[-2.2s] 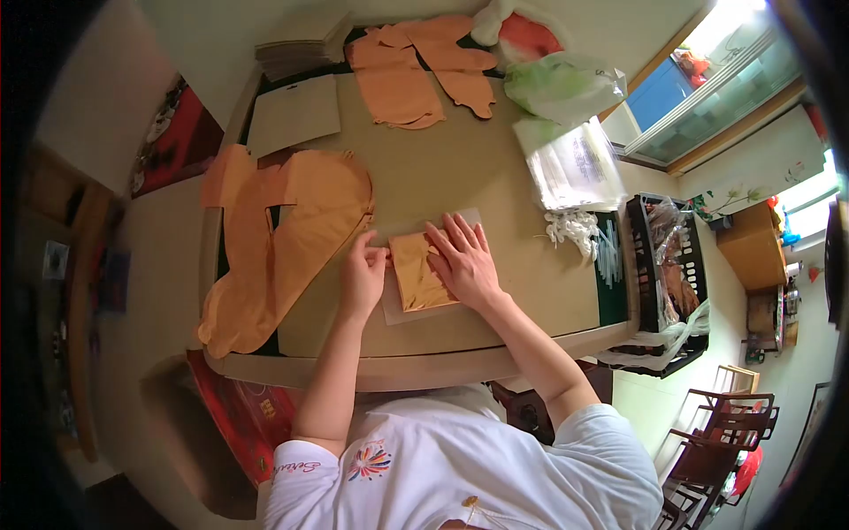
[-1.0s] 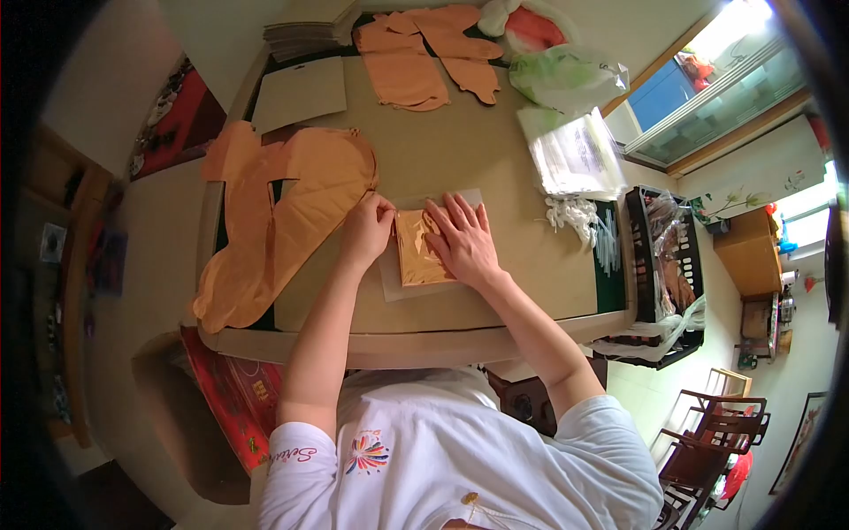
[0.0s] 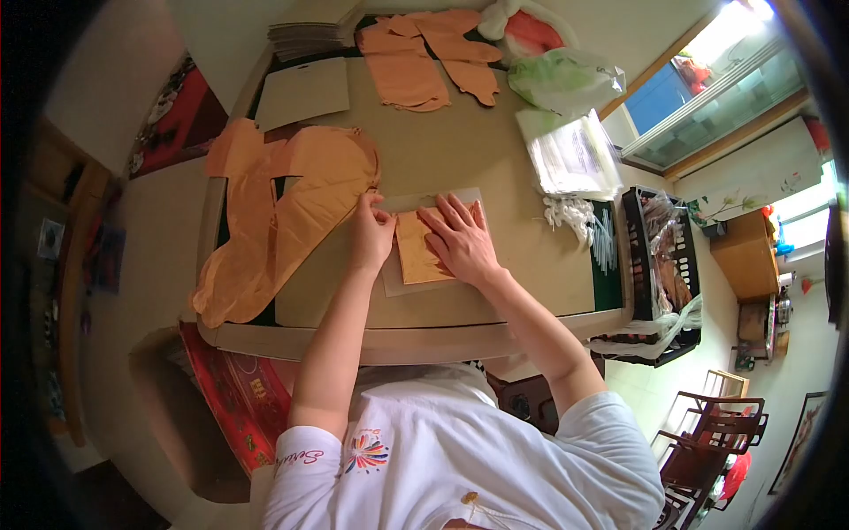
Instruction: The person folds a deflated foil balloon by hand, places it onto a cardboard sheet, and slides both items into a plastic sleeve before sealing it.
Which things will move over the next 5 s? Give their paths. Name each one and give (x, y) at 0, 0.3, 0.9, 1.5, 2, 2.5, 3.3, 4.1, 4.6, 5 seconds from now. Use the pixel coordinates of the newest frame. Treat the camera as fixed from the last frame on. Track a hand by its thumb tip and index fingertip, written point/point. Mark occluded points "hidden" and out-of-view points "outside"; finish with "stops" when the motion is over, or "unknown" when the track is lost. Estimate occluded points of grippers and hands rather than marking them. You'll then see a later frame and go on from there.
left hand: (389, 216)/(380, 199) (403, 224)/(400, 202) (423, 251)/(402, 212) (426, 250)/(404, 212) (455, 240)/(456, 207) (460, 248)/(473, 219) (462, 252)/(467, 214) (451, 240)/(452, 208) (387, 223)/(390, 223) (399, 227)/(396, 213)

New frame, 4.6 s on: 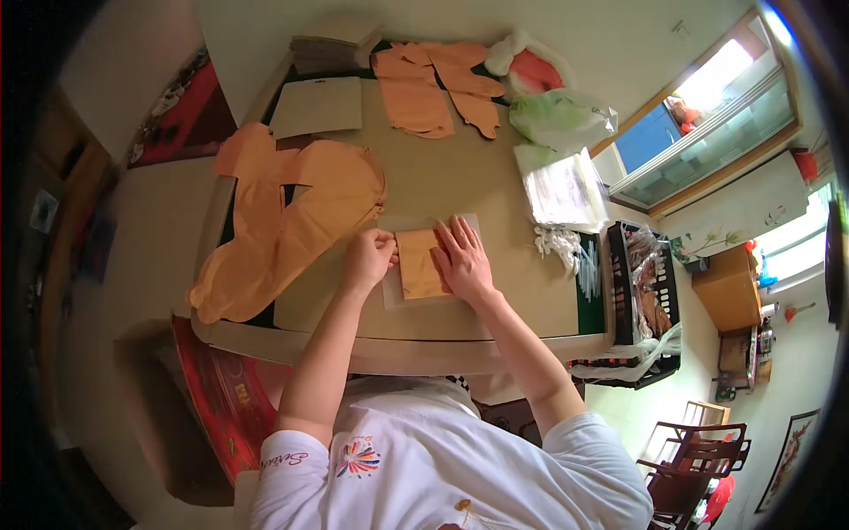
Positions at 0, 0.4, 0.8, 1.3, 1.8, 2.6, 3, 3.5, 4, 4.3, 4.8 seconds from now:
clear plastic sleeve with printed warning: hidden hidden hidden hidden hidden hidden hidden hidden hidden (566, 186) (532, 162)
left hand: (391, 238)/(393, 239) (403, 243)/(401, 229) (392, 232)/(389, 230) (396, 233)/(390, 218) (422, 246)/(422, 229) (395, 229)/(388, 208) (435, 258)/(430, 228) (430, 268)/(417, 229) unknown
right hand: (436, 249)/(443, 223) (434, 251)/(441, 223) (434, 252)/(440, 222) (434, 252)/(437, 224) (434, 251)/(435, 223) (437, 250)/(435, 226) (437, 251)/(435, 226) (436, 253)/(432, 228) (478, 245)/(483, 221) (559, 194)/(573, 189) (557, 183)/(552, 175)

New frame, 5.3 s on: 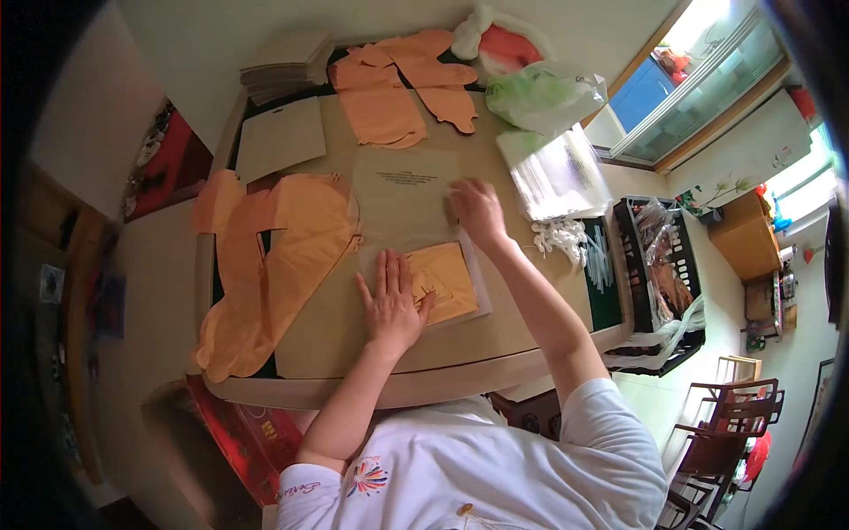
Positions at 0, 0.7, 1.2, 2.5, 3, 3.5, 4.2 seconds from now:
folded rose-gold foil balloon: (432, 285) (432, 285) (432, 285) (506, 315) (481, 311) (449, 314) (451, 308)
cardboard backing sheet: (430, 282) (430, 282) (430, 282) (498, 309) (473, 307) (441, 311) (446, 309)
clear plastic sleeve with printed warning: (407, 201) (408, 201) (408, 201) (423, 227) (423, 226) (421, 234) (422, 238)
left hand: (431, 295)/(399, 256) (430, 294)/(400, 255) (431, 294)/(399, 255) (425, 272)/(429, 253) (422, 247)/(424, 243) (421, 261)/(421, 259) (421, 272)/(422, 268)
right hand: (454, 199)/(451, 187) (493, 279)/(497, 274) (508, 297)/(506, 292) (537, 314)/(537, 309) (513, 311)/(516, 300) (478, 312)/(489, 280) (483, 305)/(491, 271)

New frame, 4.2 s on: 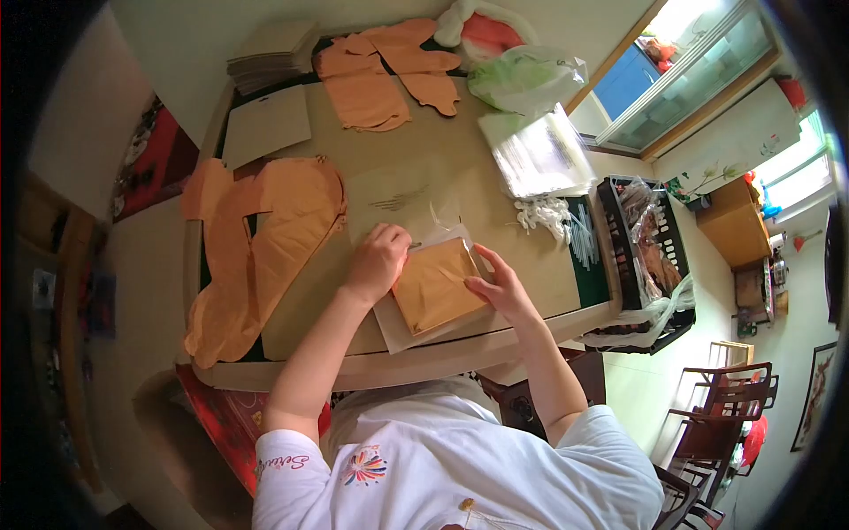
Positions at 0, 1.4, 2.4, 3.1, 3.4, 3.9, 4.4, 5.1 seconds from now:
folded rose-gold foil balloon: (436, 285) (436, 272) (439, 285) (435, 265) (436, 261) (437, 257) (438, 258) (448, 254)
cardboard backing sheet: (431, 288) (439, 290) (439, 297) (432, 274) (433, 272) (438, 274) (441, 277) (448, 270)
clear plastic sleeve with printed warning: (405, 215) (402, 217) (410, 230) (421, 215) (416, 215) (422, 214) stops
left hand: (405, 248)/(406, 244) (409, 262)/(414, 254) (410, 266)/(414, 262) (379, 260)/(389, 256) (373, 256)/(384, 264) (368, 249)/(374, 257) (368, 256)/(371, 254) (371, 252)/(387, 231)
right hand: (468, 280)/(475, 247) (437, 281)/(431, 251) (445, 341)/(419, 322) (442, 315)/(420, 279) (441, 312)/(421, 277) (444, 322)/(417, 301) (442, 322)/(416, 300) (433, 309)/(417, 289)

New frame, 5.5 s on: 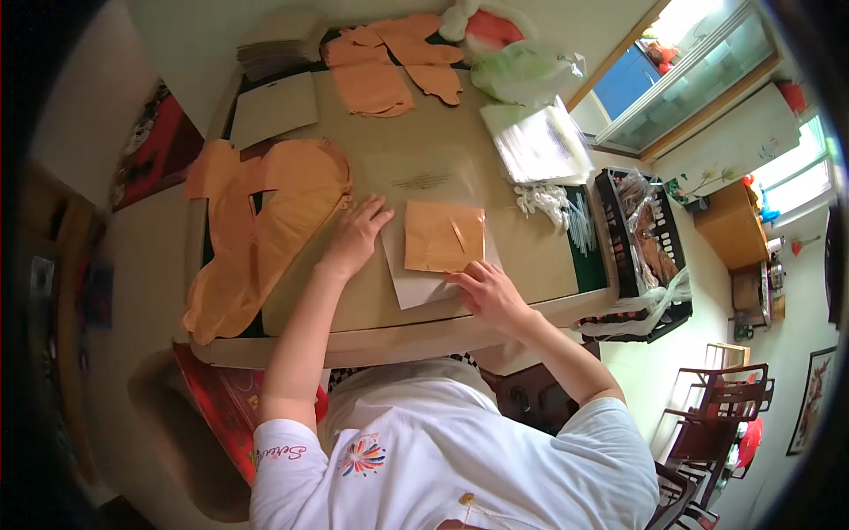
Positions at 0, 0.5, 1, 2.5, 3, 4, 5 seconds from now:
folded rose-gold foil balloon: (444, 237) (441, 248) (446, 241) (401, 215) (410, 206) (417, 221) (417, 232)
cardboard backing sheet: (440, 250) (440, 257) (446, 245) (405, 224) (408, 216) (414, 233) (414, 230)
clear plastic sleeve with printed warning: (424, 199) (424, 203) (425, 197) (402, 204) (408, 210) (414, 232) (414, 233)
left hand: (370, 226)/(388, 212) (368, 225)/(388, 212) (371, 225)/(388, 206) (406, 226)/(406, 216) (427, 251)/(436, 247) (424, 309)/(423, 288) (422, 310)/(424, 289)
right hand: (463, 299)/(449, 277) (483, 293)/(471, 268) (473, 289)/(450, 266) (438, 271)/(432, 259) (433, 254)/(431, 246) (437, 285)/(429, 258) (423, 272)/(421, 264)

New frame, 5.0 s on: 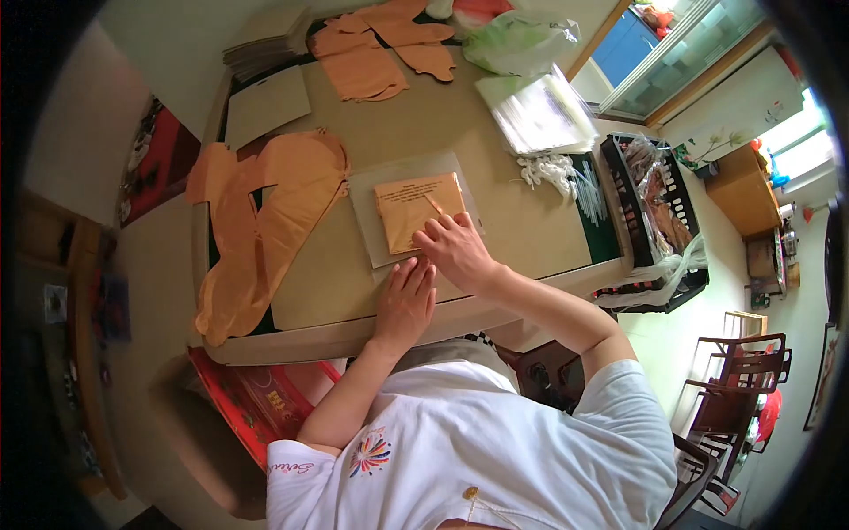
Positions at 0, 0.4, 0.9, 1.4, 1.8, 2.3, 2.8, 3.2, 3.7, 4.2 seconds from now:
folded rose-gold foil balloon: (421, 212) (424, 214) (427, 217) (443, 239) (441, 230) (429, 219) (429, 218) (427, 215) (430, 210) (430, 208)
cardboard backing sheet: (417, 211) (419, 212) (422, 217) (437, 231) (436, 224) (420, 215) stops
clear plastic sleeve with printed warning: (417, 213) (419, 215) (422, 219) (437, 234) (436, 226) (420, 219) stops
left hand: (432, 292)/(432, 270) (428, 294)/(430, 274) (428, 300)/(430, 279) (437, 305)/(441, 286) (437, 302)/(442, 278) (435, 303)/(438, 279) (433, 302)/(436, 284) (431, 289)/(434, 269) (427, 245)/(434, 215) (417, 216)/(428, 207)
right hand: (429, 252)/(426, 244) (425, 259)/(417, 246) (426, 266)/(421, 254) (447, 190)/(445, 184) (439, 180)/(439, 176) (408, 217)/(402, 195) (442, 254)/(439, 242) (472, 258)/(463, 247) (468, 265)/(460, 243) (589, 211)/(594, 213)

